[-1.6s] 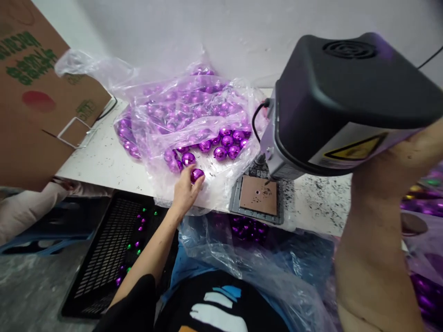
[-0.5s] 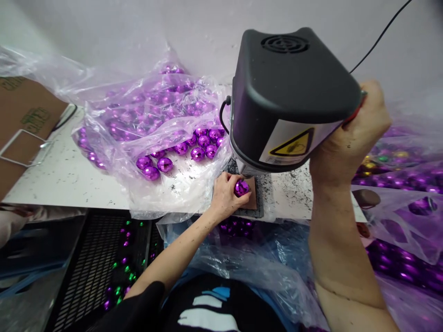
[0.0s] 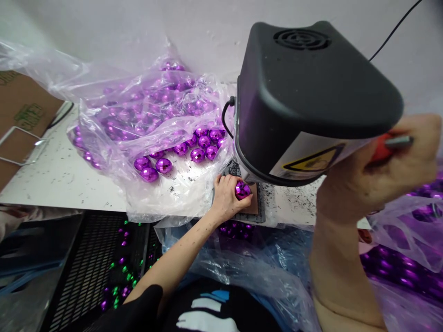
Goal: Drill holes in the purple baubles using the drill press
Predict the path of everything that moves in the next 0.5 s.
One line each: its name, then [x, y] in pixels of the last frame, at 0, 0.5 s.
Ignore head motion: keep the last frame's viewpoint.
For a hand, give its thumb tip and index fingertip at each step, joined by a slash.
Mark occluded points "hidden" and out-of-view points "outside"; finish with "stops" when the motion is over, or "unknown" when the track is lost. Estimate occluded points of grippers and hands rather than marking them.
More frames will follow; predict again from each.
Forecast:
drill press lever with red grip: [381, 149] [333, 209]
right hand: [362, 130]/[345, 136] [313, 192]/[308, 200]

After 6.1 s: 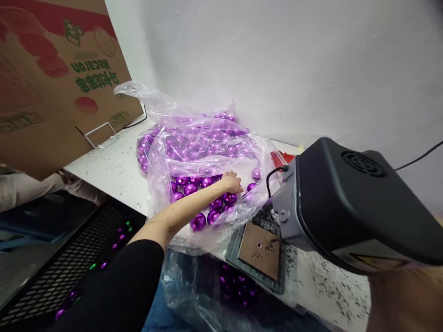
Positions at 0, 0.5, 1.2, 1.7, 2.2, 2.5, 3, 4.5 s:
purple bauble: hidden [207, 222] [223, 232] [250, 243] [265, 241] stops
drill press lever with red grip: hidden hidden hidden [429, 238] [431, 235] [432, 231] hidden [374, 313]
left hand: [243, 190]/[239, 184] [206, 216]/[206, 215] [219, 228]/[226, 216] [256, 248]/[252, 227] [268, 252]/[269, 232] [268, 251]/[268, 232] [272, 253]/[269, 235] [270, 250]/[268, 236]

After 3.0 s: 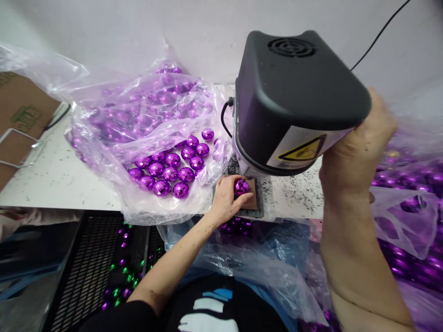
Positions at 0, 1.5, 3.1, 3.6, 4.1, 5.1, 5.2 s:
purple bauble: [186, 174] [186, 174] [186, 174] [198, 178] [226, 192] [242, 188] [242, 186]
left hand: [248, 192]/[243, 179] [247, 191]/[242, 180] [224, 196]/[222, 181] [204, 180]/[207, 168] [232, 189]/[231, 179] [248, 193]/[243, 179] [249, 193]/[243, 179]
right hand: [337, 91]/[327, 117] [300, 183]/[293, 189] unknown

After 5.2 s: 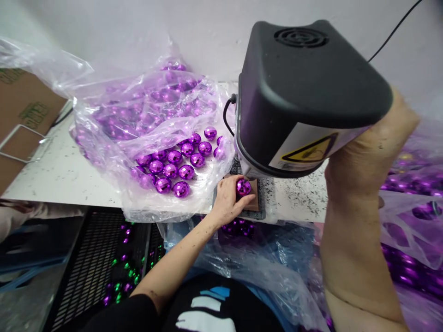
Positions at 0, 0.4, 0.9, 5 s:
purple bauble: [181, 189] [181, 189] [181, 189] [244, 187]
drill press lever with red grip: hidden [379, 143] [342, 198] hidden
right hand: [342, 87]/[333, 116] [373, 122]/[341, 138] [313, 181]/[319, 182] unknown

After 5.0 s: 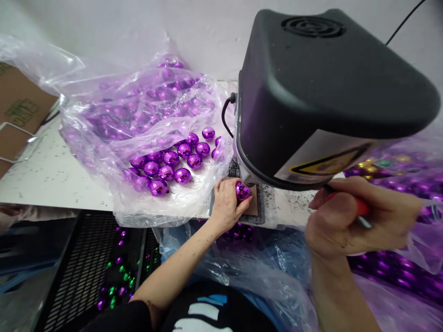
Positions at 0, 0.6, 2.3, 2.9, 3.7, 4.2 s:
purple bauble: [217, 155] [217, 155] [220, 148] [217, 188] [241, 192] [242, 192]
left hand: [247, 196]/[242, 184] [248, 196]/[242, 184] [222, 157]/[221, 149] [210, 185]/[219, 176] [247, 195]/[243, 184] [247, 194]/[242, 185]

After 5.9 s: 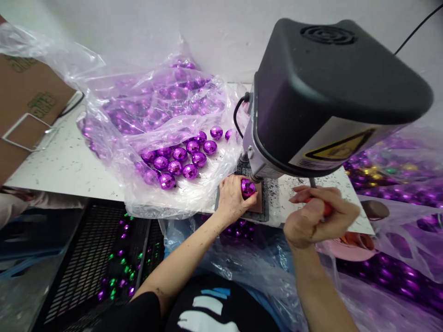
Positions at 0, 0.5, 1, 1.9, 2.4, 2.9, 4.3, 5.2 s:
purple bauble: [248, 188] [237, 217] hidden hidden hidden hidden hidden hidden
purple bauble: [229, 136] [229, 136] [228, 136] [228, 190] [242, 188] [246, 187] stops
drill press lever with red grip: [323, 207] hidden hidden hidden [396, 115] hidden [400, 150] [339, 207]
left hand: [253, 192]/[246, 182] [247, 227]/[241, 203] [225, 140]/[228, 137] [238, 197]/[231, 182] [247, 193]/[243, 178] [251, 193]/[247, 180] stops
right hand: [316, 194]/[309, 190] [386, 89]/[355, 117] unknown

